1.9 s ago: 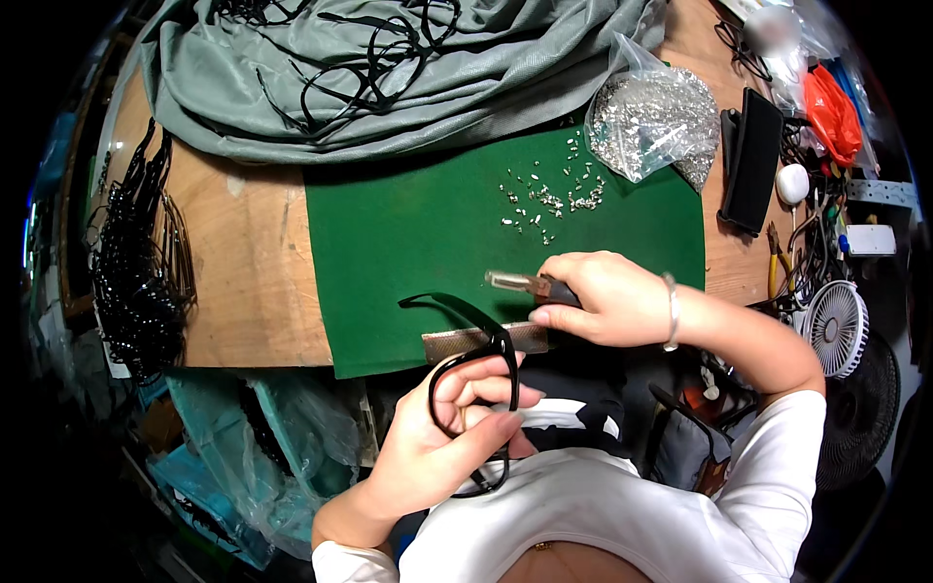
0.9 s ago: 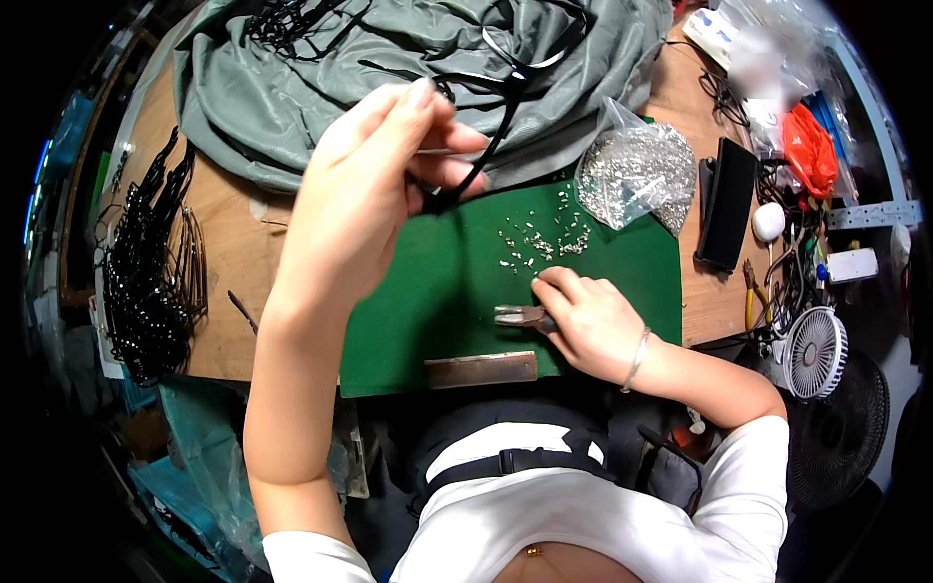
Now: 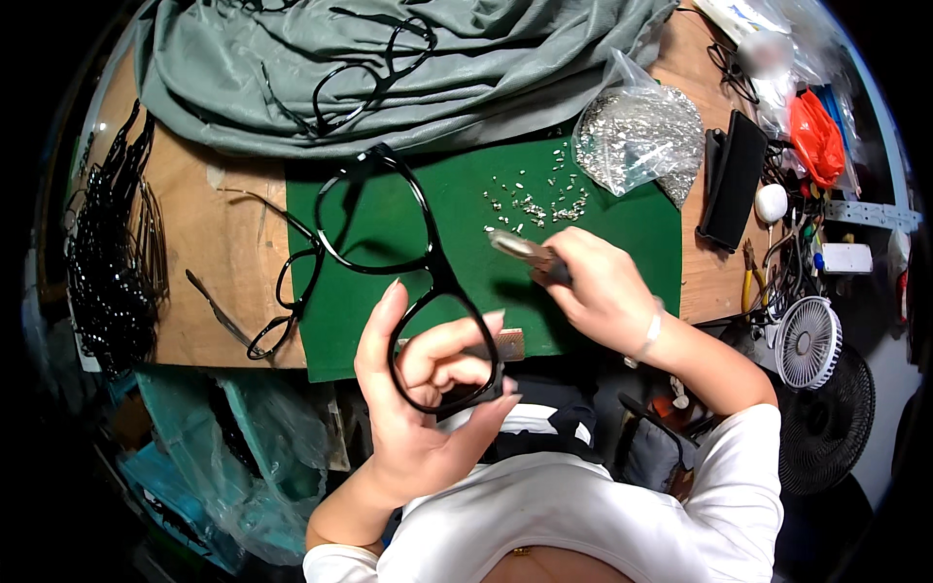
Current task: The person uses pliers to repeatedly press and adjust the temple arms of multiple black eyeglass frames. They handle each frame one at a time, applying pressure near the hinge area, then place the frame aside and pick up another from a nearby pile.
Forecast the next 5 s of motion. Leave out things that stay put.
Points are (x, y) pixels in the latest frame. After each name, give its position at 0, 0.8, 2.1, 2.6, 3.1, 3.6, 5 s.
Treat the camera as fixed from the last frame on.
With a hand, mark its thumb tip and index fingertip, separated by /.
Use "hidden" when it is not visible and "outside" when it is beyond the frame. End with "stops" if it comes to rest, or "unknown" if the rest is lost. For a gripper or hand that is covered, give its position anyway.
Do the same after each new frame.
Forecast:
pliers with dark handles: (544, 261) (549, 297) (549, 321) (541, 263) (544, 306) (539, 275) (540, 311)
black eyeglass frame: (418, 277) (460, 251) (448, 256) (441, 326) (470, 344) (479, 375) (418, 376)
left hand: (507, 396)/(386, 283) (532, 377)/(438, 258) (506, 379)/(423, 259) (486, 426)/(419, 314) (510, 383)/(472, 327) (509, 413)/(491, 339) (454, 420)/(444, 350)
right hand: (546, 285)/(549, 263) (522, 365)/(524, 357) (546, 355)/(553, 333) (553, 280)/(555, 261) (505, 329)/(510, 317) (509, 330)/(512, 335) (531, 337)/(541, 311)

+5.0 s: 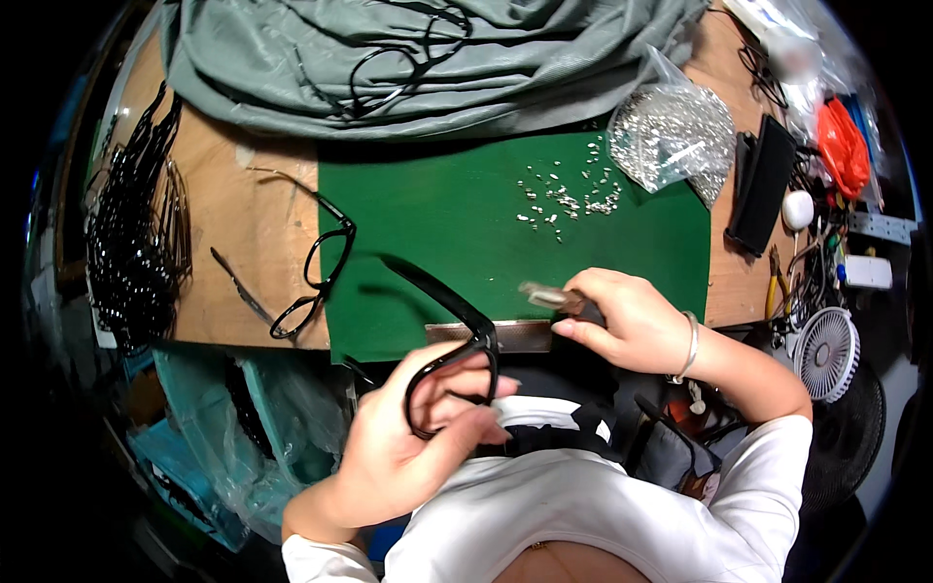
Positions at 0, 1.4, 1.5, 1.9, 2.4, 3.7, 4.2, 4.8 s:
pliers with dark handles: (571, 303) (555, 223) (556, 226) (587, 309) (577, 276) (594, 202) (556, 227) (596, 301)
black eyeglass frame: (452, 357) (282, 271) stops
black eyeglass frame: (408, 63) (420, 252) (446, 262) (463, 249) (480, 233) (410, 235) (419, 264) (441, 243)
left hand: (482, 405)/(477, 334) (473, 378)/(383, 286) (504, 373)/(394, 267) (542, 354)/(450, 257) (551, 357)/(461, 243) (509, 357)/(387, 244) (508, 379)/(393, 268) (545, 349)/(431, 256)
right hand: (561, 328)/(571, 303) (571, 245)/(577, 231) (570, 245)/(575, 230) (552, 341)/(559, 318) (546, 338)/(555, 340) (570, 236)/(574, 223) (577, 245)/(577, 228) (548, 329)/(555, 305)

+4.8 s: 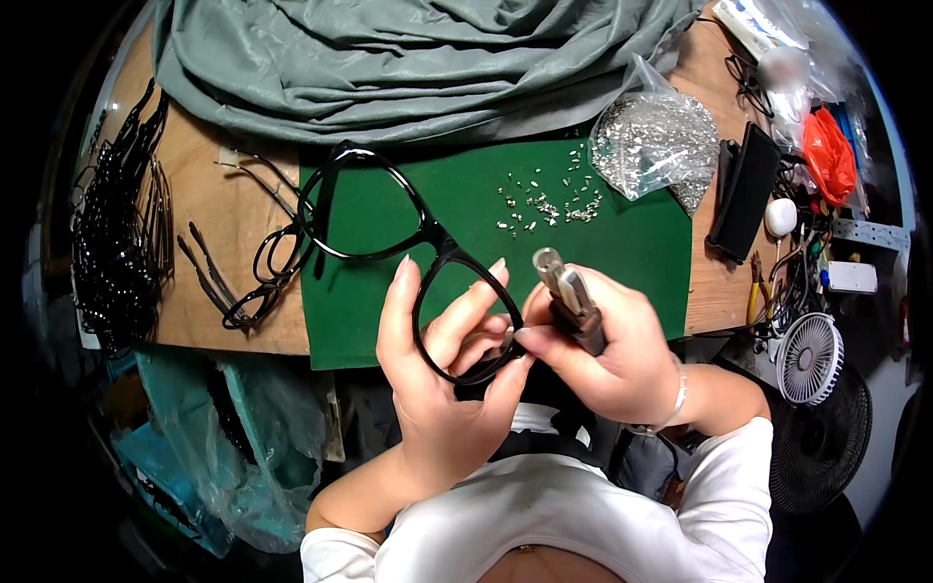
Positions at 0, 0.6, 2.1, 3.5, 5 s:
pliers with dark handles: (576, 310) (548, 286) (566, 261) (558, 269) (569, 346)
black eyeglass frame: (420, 251) (438, 246) (426, 302) (490, 369) (475, 399)
left hand: (524, 357)/(410, 264) (526, 374)/(415, 255) (485, 404)/(418, 307) (521, 413)/(503, 337) (501, 434)/(506, 358)
right hand: (527, 337)/(535, 314) (522, 355)/(516, 350) (582, 278)/(579, 260) (517, 326)/(524, 322) (566, 383)/(575, 365)

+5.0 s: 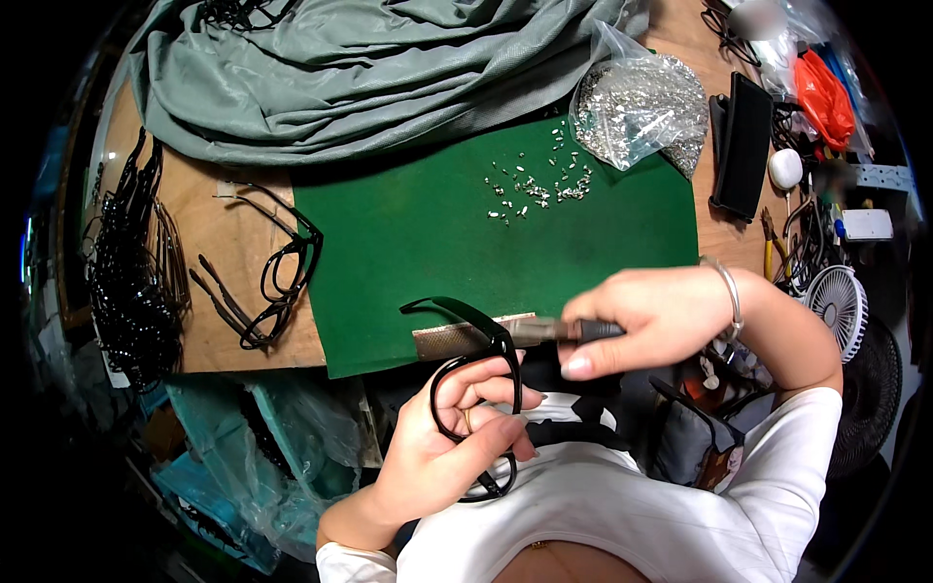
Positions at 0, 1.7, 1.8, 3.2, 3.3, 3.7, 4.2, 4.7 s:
pliers with dark handles: (571, 331) (539, 235) (538, 235) (538, 255) (530, 239) (567, 219) (542, 230) (558, 271)
bunch of black eyeglass frames: hidden outside outside (355, 81) stops
black eyeglass frame: hidden hidden hidden (197, 28) (194, 60) (414, 305) (415, 280) (423, 269)
left hand: (508, 427)/(505, 350) (267, 15)/outside (268, 14)/outside (121, 44)/(181, 30) (108, 140)/(170, 88) (491, 411)/(382, 320) (513, 381)/(391, 293) (530, 349)/(412, 285)
right hand: (569, 370)/(582, 349) (510, 246)/(534, 242) (509, 246)/(533, 243) (558, 270)/(545, 237) (556, 257)/(538, 213) (571, 250)/(569, 220) (548, 256)/(553, 235) (521, 331)/(529, 325)

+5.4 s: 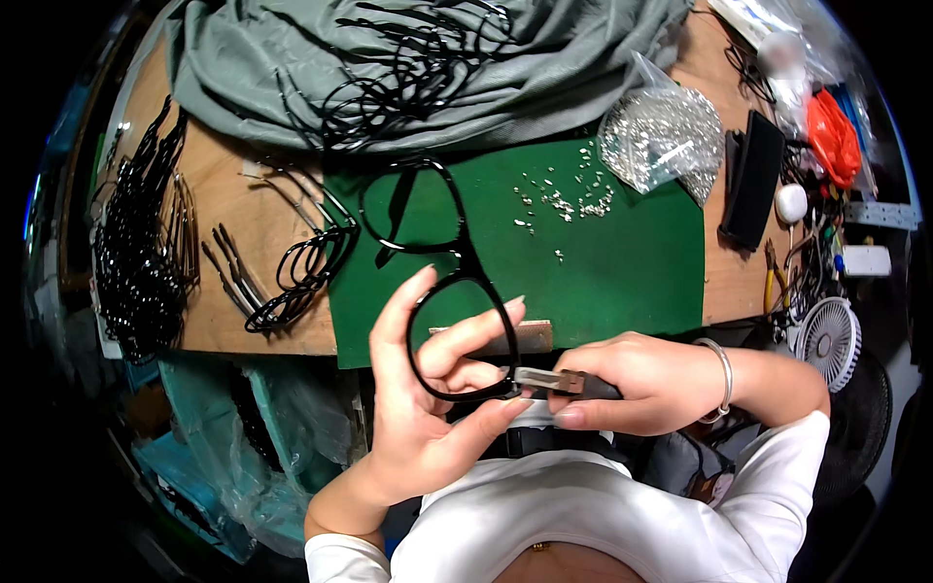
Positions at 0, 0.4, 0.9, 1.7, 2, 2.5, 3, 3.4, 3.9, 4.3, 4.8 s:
pliers with dark handles: (571, 383) (549, 376) (579, 323) (557, 258) (560, 262) (584, 269) (587, 276) (568, 366) (566, 359) (571, 285) (580, 275)
black eyeglass frame: (449, 267) (456, 263) (448, 280) (471, 328) (488, 345) (515, 332) (492, 379) (483, 392) (496, 393) (468, 369) (335, 234)
left hand: (516, 399)/(422, 270) (521, 392)/(431, 269) (512, 391)/(431, 278) (488, 367)/(500, 371) (512, 381)/(492, 321) (545, 377)/(520, 314) (519, 424)/(507, 339) (507, 436)/(515, 376) (521, 432)/(523, 364) (495, 401)/(486, 336) (339, 256)/(315, 227)
right hand: (564, 422)/(567, 404) (546, 404)/(574, 381) (572, 351)/(579, 325) (578, 276)/(574, 256) (579, 278)/(577, 257) (536, 304)/(541, 303) (556, 344)/(555, 328) (567, 404)/(569, 386) (566, 393)/(583, 368) (558, 310)/(568, 289) (563, 308)/(577, 293)

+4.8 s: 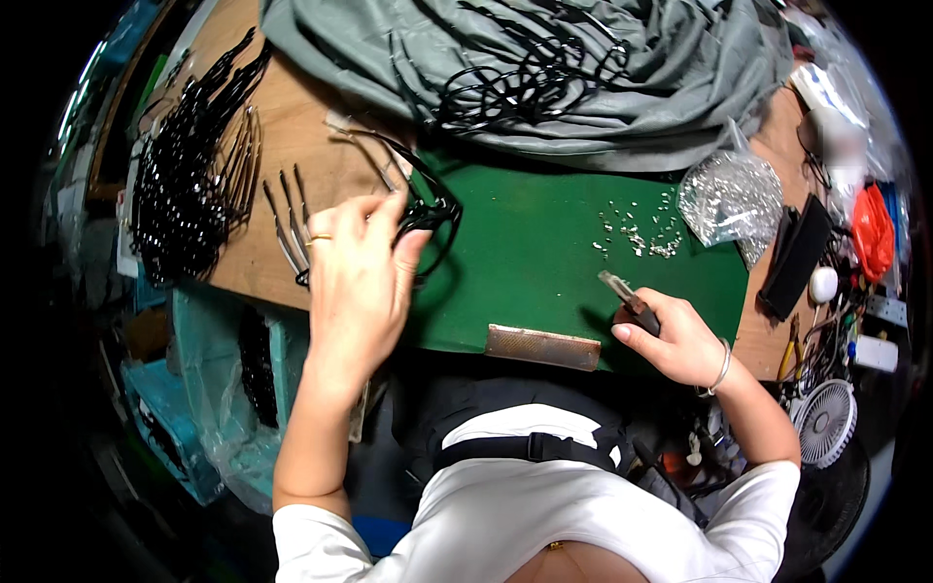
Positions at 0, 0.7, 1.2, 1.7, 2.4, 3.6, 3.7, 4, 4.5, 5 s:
pliers with dark handles: (636, 306) (633, 337) (643, 295) (623, 282) (670, 336) (600, 392) (597, 388) (629, 331) (617, 284) (644, 312)
black eyeglass frame: hidden (453, 72) (538, 305) (519, 288) (556, 267) (553, 270) (552, 268) (557, 262) (529, 309) (557, 346)
left hand: (423, 235)/(402, 199) (440, 24)/(447, 47) (548, 438)/(511, 340) (557, 406)/(480, 284) (614, 368)/(560, 274) (586, 399)/(539, 269) (585, 393)/(534, 267) (588, 377)/(538, 258) (562, 404)/(523, 304) (572, 388)/(562, 337)
right hand: (616, 333)/(628, 322) (622, 354)/(629, 330) (641, 316)/(647, 289) (636, 296)/(635, 283) (625, 359)/(630, 349) (598, 417)/(620, 398) (597, 413)/(617, 391) (620, 359)/(631, 310) (626, 306)/(636, 289) (613, 334)/(619, 317)

